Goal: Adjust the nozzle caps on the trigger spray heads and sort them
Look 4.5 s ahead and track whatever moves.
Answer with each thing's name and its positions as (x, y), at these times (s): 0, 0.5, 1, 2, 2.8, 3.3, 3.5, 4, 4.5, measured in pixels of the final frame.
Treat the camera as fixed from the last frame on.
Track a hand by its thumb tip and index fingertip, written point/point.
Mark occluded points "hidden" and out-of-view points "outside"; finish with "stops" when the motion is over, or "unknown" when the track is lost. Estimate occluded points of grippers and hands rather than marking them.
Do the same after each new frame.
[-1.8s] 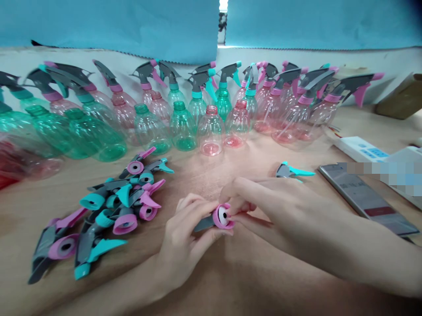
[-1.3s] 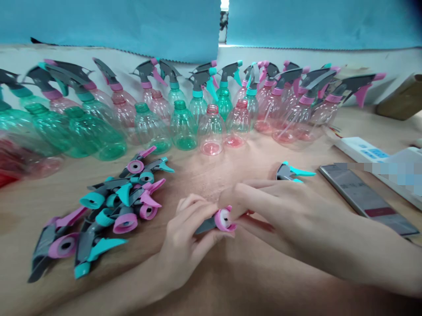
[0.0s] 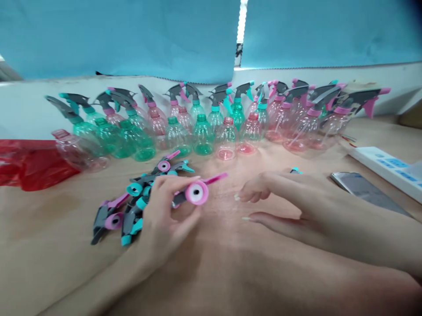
pink and grey trigger spray head: (194, 192) (156, 182) (159, 179) stops
teal and grey trigger spray head: (296, 172) (296, 172) (300, 180) (235, 199) (223, 199) (221, 198) (221, 197) (224, 198) (224, 201)
left hand: (197, 199)/(198, 184) (150, 195)/(156, 178) (234, 210)/(259, 203) (232, 207)/(236, 199) (222, 203)/(223, 211) (219, 204)/(225, 205) (217, 205)/(223, 209) (219, 205)/(228, 201) (225, 205)/(228, 201)
right hand: (256, 222)/(246, 205) (257, 216)/(250, 200) (300, 193)/(292, 174) (245, 198)/(242, 183) (235, 202)/(240, 209) (239, 205)/(235, 202) (241, 206)/(235, 203) (238, 201)/(233, 209) (248, 200)/(244, 201)

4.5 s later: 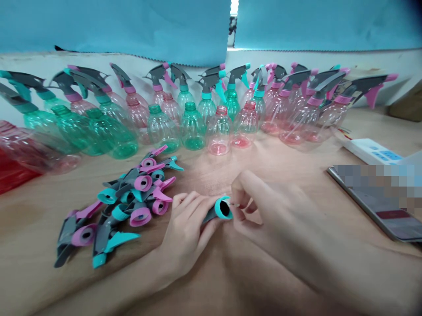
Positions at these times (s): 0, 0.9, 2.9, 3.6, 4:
teal and grey trigger spray head: (219, 210) (219, 208) (217, 212) (131, 204) (98, 194)
left hand: (220, 213)/(223, 207) (219, 212)/(223, 205) (224, 220)/(223, 211) (129, 217)/(131, 191) (85, 205)/(93, 181)
right hand: (247, 208)/(243, 212) (237, 196)/(238, 200) unknown

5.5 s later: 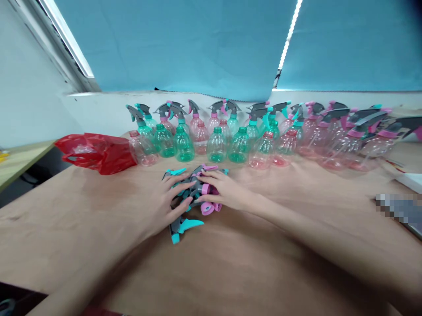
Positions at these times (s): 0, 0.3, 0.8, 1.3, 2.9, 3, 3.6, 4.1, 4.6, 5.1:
pink and grey trigger spray head: (205, 188) (212, 186) (266, 205) (275, 217) (280, 229) (280, 229) (277, 226) (277, 223) (273, 224) (274, 221)
left hand: (190, 198)/(196, 183) (210, 201)/(214, 183) (276, 208)/(273, 196) (285, 223)/(281, 211) (287, 229)/(285, 216) (287, 229)/(284, 217) (286, 226)/(285, 215) (286, 222)/(283, 210) (284, 221)/(280, 208) (286, 228)/(282, 209)
right hand: (197, 202)/(196, 177) (208, 195)/(206, 184) (271, 199)/(285, 197) (301, 210)/(301, 214) (293, 230)/(305, 224) (294, 231)/(306, 225) (293, 226)/(306, 232) (307, 213)/(302, 228) (310, 213)/(313, 224) (296, 210)/(288, 216)

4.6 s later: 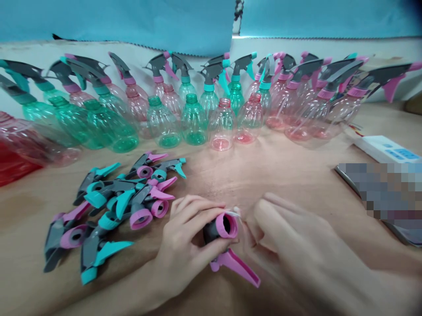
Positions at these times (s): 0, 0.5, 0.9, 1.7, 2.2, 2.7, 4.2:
pink and grey trigger spray head: (222, 235) (222, 236) (224, 240) (225, 243) (228, 247) (226, 243) (304, 183)
left hand: (232, 233)/(229, 215) (235, 242)/(230, 218) (238, 245)/(234, 221) (240, 247)/(234, 221) (239, 254)/(241, 224) (237, 250)/(235, 220) (129, 224)/(155, 213)
right hand: (260, 228)/(261, 251) (243, 223)/(231, 236) (240, 223)/(240, 245) (244, 230)/(244, 250) (241, 229)/(235, 250) (235, 237)/(234, 250) (290, 188)/(277, 186)

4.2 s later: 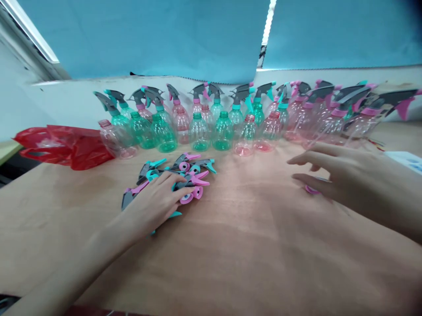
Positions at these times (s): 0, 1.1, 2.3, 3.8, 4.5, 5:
pink and grey trigger spray head: (185, 191) (254, 195) (249, 186) (250, 184) (251, 186) (252, 189)
left hand: (179, 195)/(195, 192) (251, 201)/(259, 200) (245, 195)/(249, 196) (249, 199)/(253, 187) (246, 197)/(255, 190) (248, 198)/(253, 193)
right hand: (304, 173)/(293, 175) (263, 198)/(268, 203) (262, 190)/(258, 200) (263, 188)/(267, 188) (262, 192)/(258, 192) (259, 193)/(257, 191)

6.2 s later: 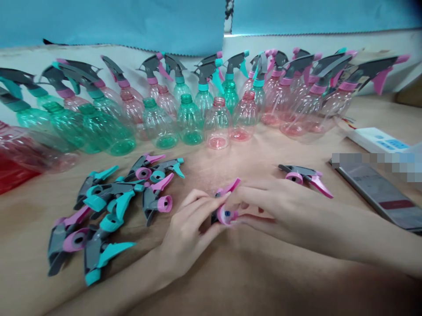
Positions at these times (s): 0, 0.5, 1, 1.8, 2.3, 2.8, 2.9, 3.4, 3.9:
pink and grey trigger spray head: (224, 212) (225, 216) (273, 164) (294, 167) stops
left hand: (225, 219)/(230, 207) (224, 224)/(218, 209) (196, 224)/(199, 210) (211, 283)/(206, 211) unknown
right hand: (238, 221)/(232, 219) (229, 231)/(231, 222) (274, 174)/(274, 162) (249, 231)/(243, 212) (224, 271)/(191, 264) (209, 274)/(187, 270) (207, 274)/(187, 267) (195, 281)/(177, 272) (207, 245)/(197, 238)

